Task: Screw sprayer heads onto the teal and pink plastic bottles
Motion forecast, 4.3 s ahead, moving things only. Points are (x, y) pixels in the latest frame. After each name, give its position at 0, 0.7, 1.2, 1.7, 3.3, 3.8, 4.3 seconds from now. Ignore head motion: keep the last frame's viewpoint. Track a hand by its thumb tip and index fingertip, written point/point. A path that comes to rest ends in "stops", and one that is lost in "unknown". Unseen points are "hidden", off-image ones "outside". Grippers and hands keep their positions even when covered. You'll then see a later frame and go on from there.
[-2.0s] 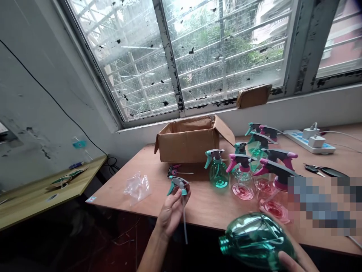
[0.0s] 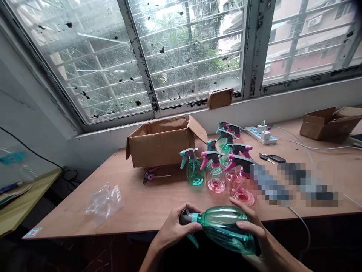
teal plastic bottle: (228, 228) (229, 238) (227, 242) (224, 231) (251, 244) (254, 243) (257, 242)
teal and grey sprayer head: (189, 219) (187, 223) (187, 224) (185, 218) (200, 237) (205, 244) (203, 234)
left hand: (202, 226)/(199, 215) (202, 232)/(197, 223) (203, 234)/(197, 228) (198, 214)/(194, 216) (224, 249)/(209, 236) (226, 262)/(218, 245) (226, 243)/(216, 239)
right hand: (241, 243)/(235, 225) outside/(232, 227) outside/(229, 220) (242, 245)/(235, 219) (286, 260)/(257, 228) unknown

